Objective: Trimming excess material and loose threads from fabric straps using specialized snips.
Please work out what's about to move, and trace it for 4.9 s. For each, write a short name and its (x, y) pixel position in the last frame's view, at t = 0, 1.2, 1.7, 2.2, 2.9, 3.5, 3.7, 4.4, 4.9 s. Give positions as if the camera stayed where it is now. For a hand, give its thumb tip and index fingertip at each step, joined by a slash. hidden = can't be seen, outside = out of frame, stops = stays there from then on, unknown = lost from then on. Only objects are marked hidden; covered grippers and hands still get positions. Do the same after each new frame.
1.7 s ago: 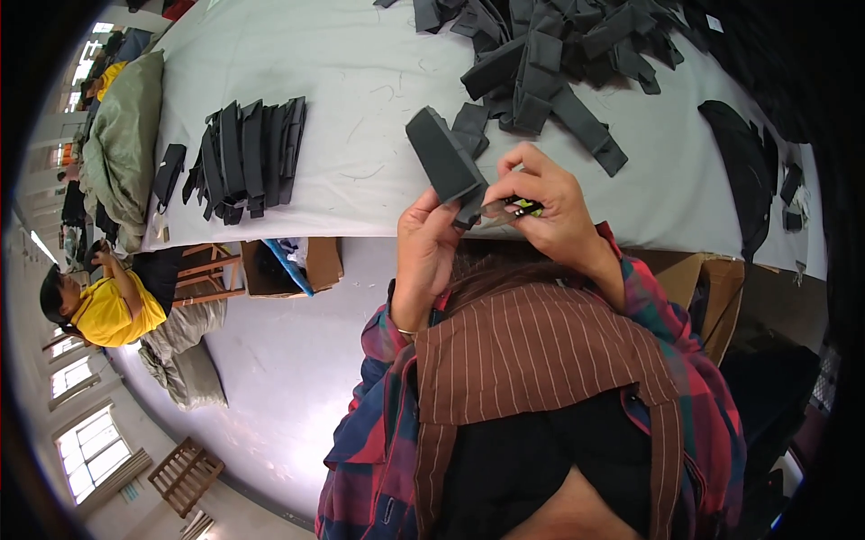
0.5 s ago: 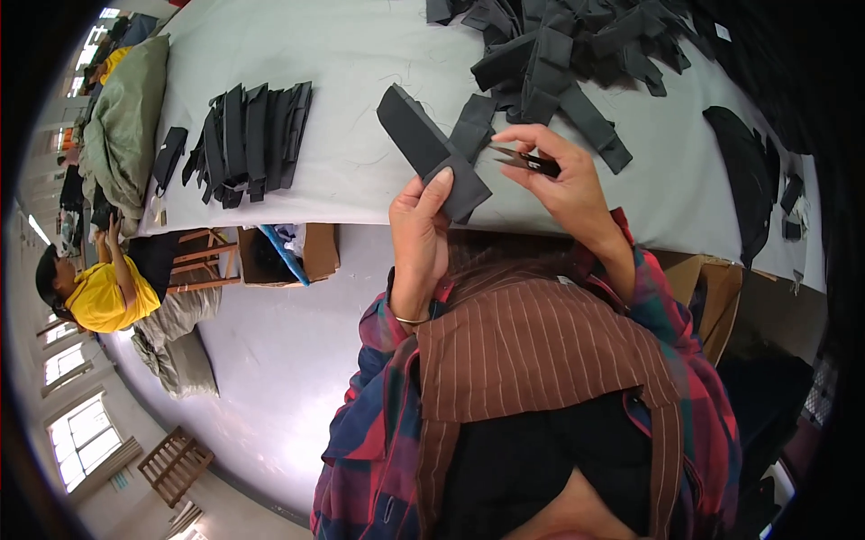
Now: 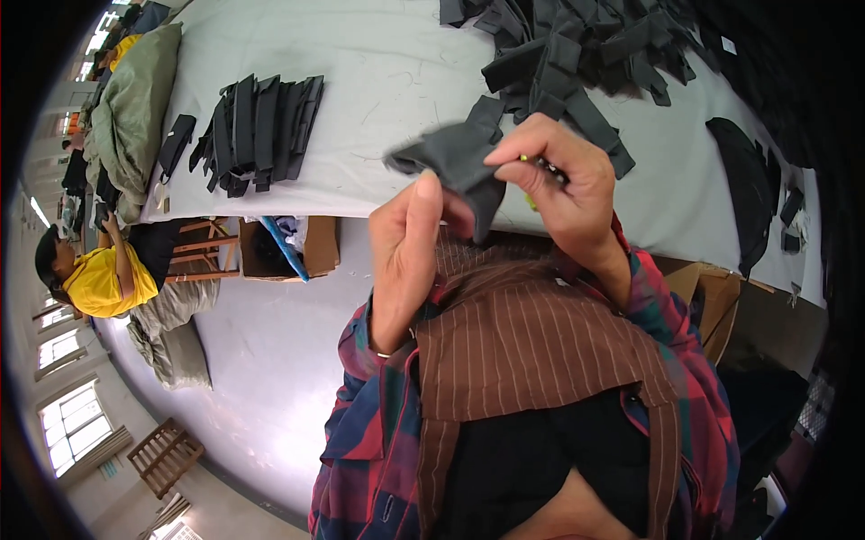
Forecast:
dark gray fabric strap: (453, 165) (452, 287) (451, 309) (455, 310) (455, 280) (457, 272) (459, 269) (456, 291) (471, 270)
black thread snips with green cord: (543, 167) (476, 219) (467, 254) (467, 253) (474, 202) (481, 196) (478, 255) (527, 205) (510, 230)
left hand: (415, 181)/(450, 199) (424, 238)/(446, 227) (431, 260)/(446, 251) (438, 262)/(451, 253) (402, 238)/(450, 227) (419, 213)/(452, 215) (417, 209)/(454, 209) (415, 245)/(446, 210) (492, 310)/(445, 205)
right hand: (502, 169)/(492, 158) (479, 223)/(475, 211) (474, 253)/(469, 243) (479, 253)/(472, 245) (452, 225)/(457, 213) (462, 214)/(461, 201) (463, 261)/(461, 242) (506, 212)/(486, 225) (483, 255)/(462, 228)

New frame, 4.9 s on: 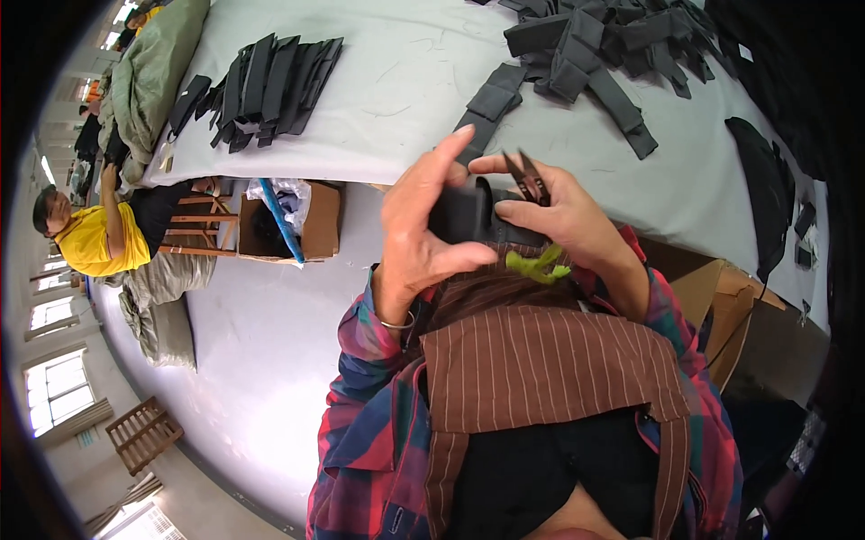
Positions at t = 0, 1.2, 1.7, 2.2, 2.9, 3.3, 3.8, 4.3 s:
dark gray fabric strap: (484, 217) (458, 166) (453, 170) (444, 172) (444, 161) (464, 132) (459, 135) (408, 109)
black thread snips with green cord: (530, 181) (531, 189) (539, 140) (492, 169) (508, 176) (522, 161) (533, 154) (535, 125)
left hand: (508, 260)/(459, 135) (415, 128)/(419, 132) (428, 140)/(391, 119) (418, 144)/(402, 116) (439, 152)/(405, 145) (459, 134)/(440, 128) (480, 131)/(435, 105) (440, 127)/(378, 90)
right hand: (498, 205)/(475, 177) (523, 185)/(520, 167) (532, 159)/(529, 125) (496, 176)/(492, 159) (486, 187)/(485, 156) (501, 170)/(515, 169) (523, 161)/(521, 152) (523, 129)/(518, 114)

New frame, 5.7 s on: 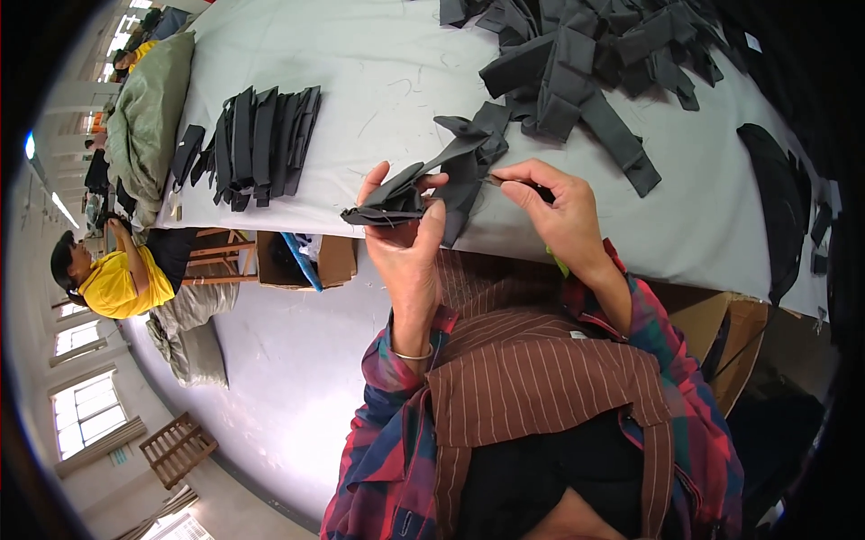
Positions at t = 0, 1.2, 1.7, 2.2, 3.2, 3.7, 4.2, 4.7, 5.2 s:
dark gray fabric strap: (406, 186) (408, 190) (417, 189) (397, 191) (446, 177) (456, 206) (466, 222) (463, 238) (459, 246)
black thread snips with green cord: (522, 185) (484, 183) (472, 191) (480, 189) (487, 130) (496, 147) (467, 183) (479, 150) (498, 164)
left hand: (439, 204)/(386, 162) (445, 209)/(388, 166) (454, 214)/(394, 166) (427, 196)/(376, 154) (443, 157)/(407, 113) (449, 177)/(423, 130) (460, 193)/(430, 139) (471, 218)/(462, 173) (467, 230)/(460, 174)
right hand: (506, 186)/(501, 173) (492, 188)/(493, 175) (481, 190)/(478, 185) (489, 190)/(483, 179) (503, 138)/(493, 123) (508, 157)/(502, 142) (484, 183)/(478, 173) (498, 156)/(484, 141) (513, 162)/(502, 151)

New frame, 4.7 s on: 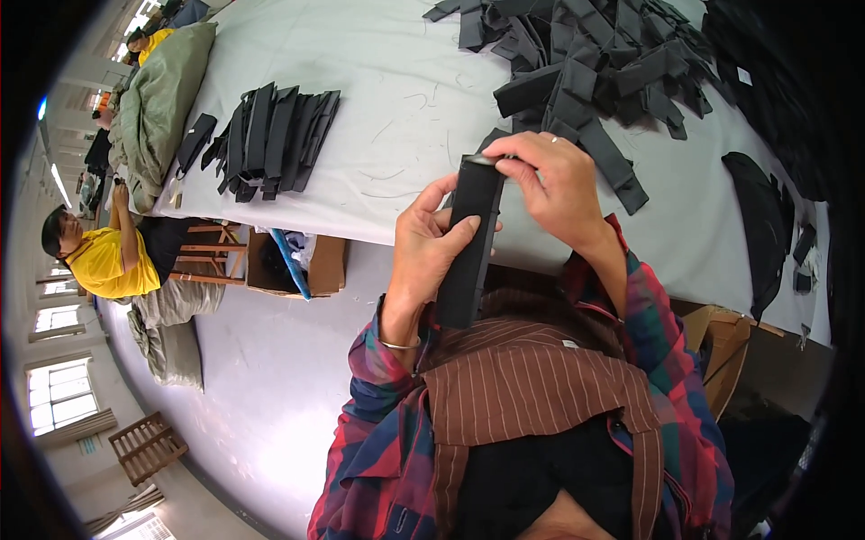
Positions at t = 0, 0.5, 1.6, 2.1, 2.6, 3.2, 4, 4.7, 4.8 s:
dark gray fabric strap: (468, 240) (462, 249) (456, 252) (457, 253) (463, 246) (463, 250) (469, 238) (474, 224) (475, 224)
black thread snips with green cord: (489, 159) (506, 173) (507, 180) (507, 183) (520, 164) (505, 176) (498, 256) (504, 206) (501, 206)
left hand: (477, 221)/(470, 181) (472, 233)/(467, 183) (467, 241)/(472, 189) (465, 244)/(472, 192) (467, 241)/(477, 188) (477, 234)/(475, 182) (459, 200)/(461, 167) (475, 221)/(456, 159) (476, 223)/(457, 157)
right hand: (506, 166)/(495, 152) (519, 172)/(511, 161) (528, 184)/(501, 167) (530, 188)/(498, 169) (543, 177)/(497, 164) (526, 182)/(510, 159) (514, 241)/(498, 231) (500, 211)/(502, 201) (499, 206)/(501, 202)

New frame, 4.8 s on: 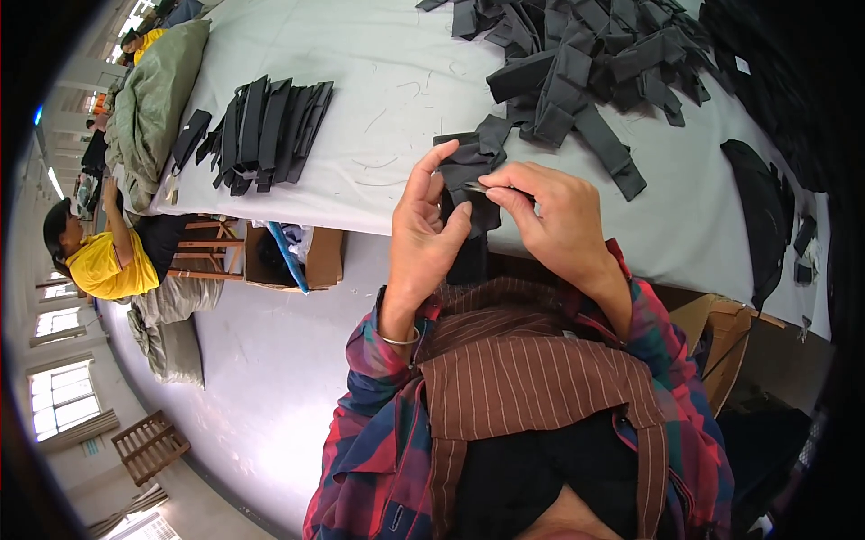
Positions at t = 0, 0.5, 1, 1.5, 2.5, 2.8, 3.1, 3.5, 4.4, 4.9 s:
dark gray fabric strap: (469, 209) (470, 207) (465, 210) (458, 207) (458, 203) (459, 202) (482, 195) (477, 177) (467, 191) (470, 195)
black thread snips with green cord: (495, 190) (492, 189) (520, 177) (527, 198) (510, 201) (519, 201) (539, 159) (553, 169) (565, 176) (516, 186)
left hand: (471, 208)/(450, 143) (468, 213)/(452, 142) (460, 212)/(467, 176) (465, 202)/(447, 166) (473, 206)/(455, 161) (475, 209)/(456, 170) (501, 228)/(459, 187) (482, 209)/(464, 144) (452, 177)/(455, 183) (456, 175)/(456, 190)
right hand: (493, 190)/(495, 186) (490, 193)/(493, 186) (505, 184)/(506, 170) (517, 202)/(514, 188) (512, 203)/(512, 192) (509, 203)/(514, 195) (508, 164)/(518, 153) (523, 169)/(525, 175) (546, 181)/(547, 161) (518, 195)/(525, 183)

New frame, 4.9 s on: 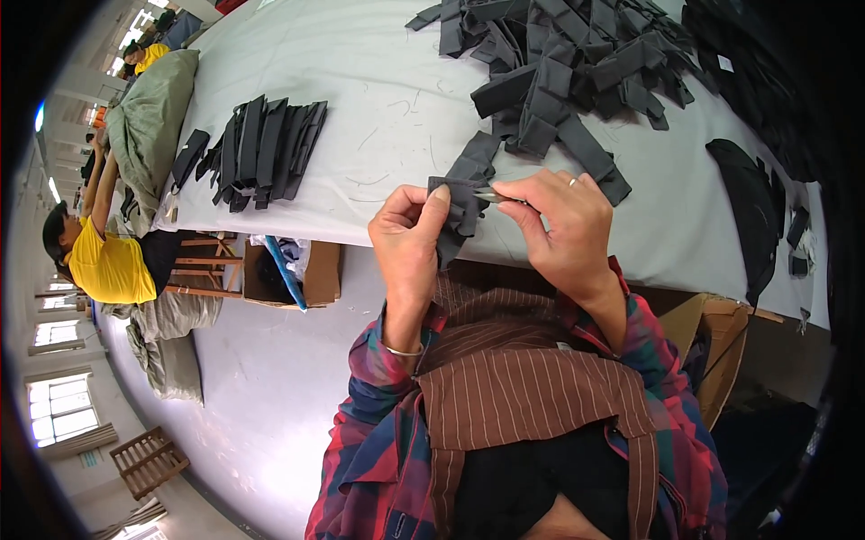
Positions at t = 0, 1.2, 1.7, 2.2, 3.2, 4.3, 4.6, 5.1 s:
dark gray fabric strap: (457, 207) (454, 202) (448, 200) (442, 155) (447, 179) (447, 169) (455, 174) (470, 177)
black thread snips with green cord: (499, 196) (487, 190) (515, 189) (514, 211) (481, 239) (501, 187) (495, 187) (489, 196)
left hand: (443, 188)/(443, 202) (437, 185)/(439, 198) (436, 188)/(435, 191) (441, 210)/(423, 205) (440, 198)/(429, 190) (440, 197)/(435, 189) (445, 203)/(442, 192) (462, 212)/(458, 194)
right hand: (502, 204)/(507, 192) (489, 197)/(493, 181) (504, 199)/(506, 177) (505, 220)/(499, 199) (482, 235)/(475, 224) (493, 195)/(500, 182) (493, 191)/(501, 180) (476, 199)/(486, 188)

